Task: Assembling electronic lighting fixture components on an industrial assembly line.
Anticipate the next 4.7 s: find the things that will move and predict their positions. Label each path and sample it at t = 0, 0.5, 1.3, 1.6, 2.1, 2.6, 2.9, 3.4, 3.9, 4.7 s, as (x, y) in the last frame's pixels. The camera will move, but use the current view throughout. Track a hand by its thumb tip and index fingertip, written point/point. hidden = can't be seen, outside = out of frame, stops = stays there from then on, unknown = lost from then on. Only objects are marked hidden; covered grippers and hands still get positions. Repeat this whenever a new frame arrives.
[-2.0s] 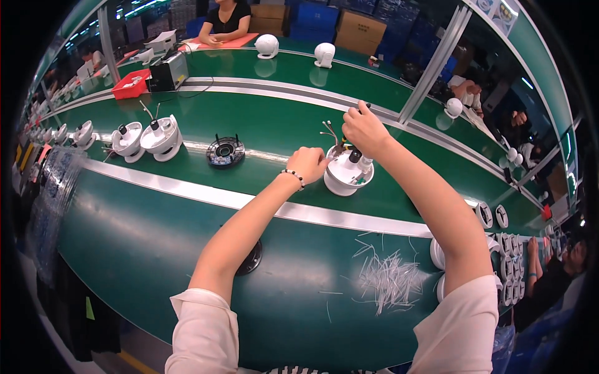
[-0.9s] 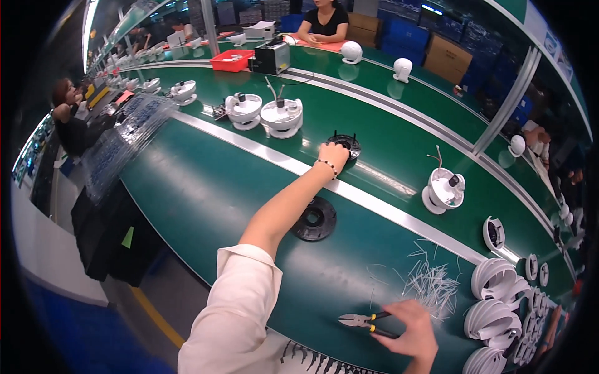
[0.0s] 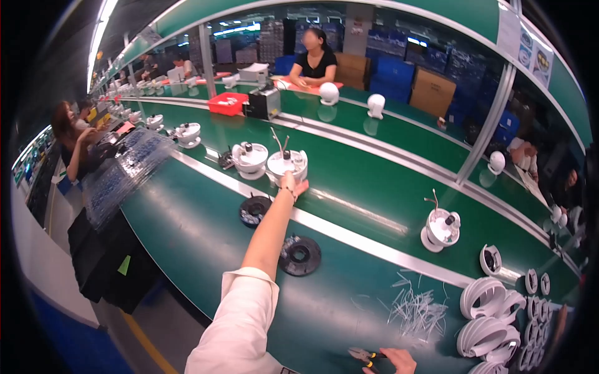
yellow and black cutting pliers: (368, 358) (420, 262) (402, 186) (402, 187) (408, 190) (425, 191) (448, 186) (405, 314) (410, 320) (410, 317)
white fixture housing with wires: (287, 166) (362, 191) (406, 211) (406, 211) (406, 211) (406, 211) (406, 211) (422, 218) (455, 233) (455, 233)
white fixture housing with wires: (249, 159) (249, 159) (249, 159) (249, 159) (249, 159) (249, 159) (249, 159) (249, 159) (249, 159) (343, 193)
left hand: (299, 171)/(303, 172) (358, 195)/(363, 196) (317, 339)/(325, 338) (314, 338)/(324, 336) (312, 338)/(323, 336) (310, 337)/(319, 336) (311, 332)/(320, 331) (409, 210)/(404, 203) (427, 222)/(426, 219) (349, 202)/(349, 196)
right hand: (373, 366)/(388, 351) (428, 278)/(440, 259) (414, 192)/(415, 180) (414, 192)/(417, 184) (423, 193)/(422, 187) (437, 199)/(440, 194) (449, 199)/(459, 193) (394, 317)/(407, 310) (402, 323)/(415, 316) (394, 322)/(406, 311)

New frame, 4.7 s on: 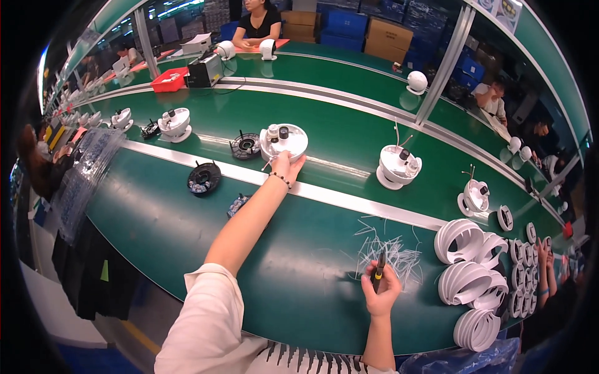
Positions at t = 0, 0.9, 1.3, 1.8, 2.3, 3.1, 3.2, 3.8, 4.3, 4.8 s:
yellow and black cutting pliers: (379, 270) (354, 211) (347, 207) (408, 248) (391, 271) (378, 275) (378, 277) (378, 274) (401, 266) (393, 268)
white fixture housing with wires: (284, 145) (335, 160) (332, 159) (339, 150) (360, 143) (360, 144) (360, 144) (360, 144) (384, 166) (382, 175)
black ring with circuit board: (245, 146) (245, 146) (245, 146) (245, 146) (245, 146) (307, 154) (289, 151) (260, 169) (242, 181) (242, 181)
left hand: (291, 153)/(291, 146) (319, 175)/(311, 142) (318, 183)/(311, 144) (337, 162)/(322, 138) (359, 142)/(357, 151) (292, 161)/(293, 155) (275, 155)/(275, 151) (344, 147)/(336, 120) (377, 182)/(393, 169) (323, 182)/(330, 168)
right hand: (363, 278)/(373, 263) (372, 234)/(378, 200) (368, 228)/(373, 205) (396, 260)/(410, 245) (383, 276)/(394, 264) (375, 279)/(386, 267) (376, 280)/(387, 267) (378, 277)/(388, 265) (393, 269)/(404, 259) (386, 271)/(398, 258)

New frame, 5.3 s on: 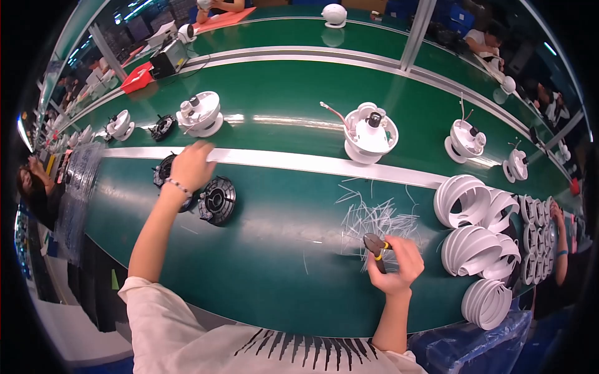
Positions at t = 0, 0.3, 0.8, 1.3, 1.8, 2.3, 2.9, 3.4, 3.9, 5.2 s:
yellow and black cutting pliers: (378, 249) (389, 234) (402, 235) (395, 227) (345, 235) (296, 199) (286, 210) (454, 234) (311, 314) (286, 277)
white fixture housing with wires: (370, 133) (368, 129) (367, 115) stops
white fixture housing with wires: (200, 113) (200, 113) (200, 113) (194, 116) (262, 216) (279, 242) (279, 242) (279, 242) (284, 210) (238, 96)
left hand: (216, 164)/(217, 147) (373, 147)/(375, 138) (284, 94)/(277, 96) (213, 114)/(212, 114) (245, 211)/(262, 198) (235, 232)/(229, 237) (233, 247)/(230, 251) (271, 235)/(279, 217) (271, 238)/(286, 231) (189, 140)/(201, 129)
right hand: (376, 254)/(388, 238) (382, 245)/(394, 232) (389, 246)/(401, 232) (385, 243)/(392, 235) (342, 254)/(337, 224) (315, 204)/(291, 186) (298, 207)/(293, 201) (430, 254)/(448, 231) (330, 326)/(333, 305) (533, 271)/(536, 270)

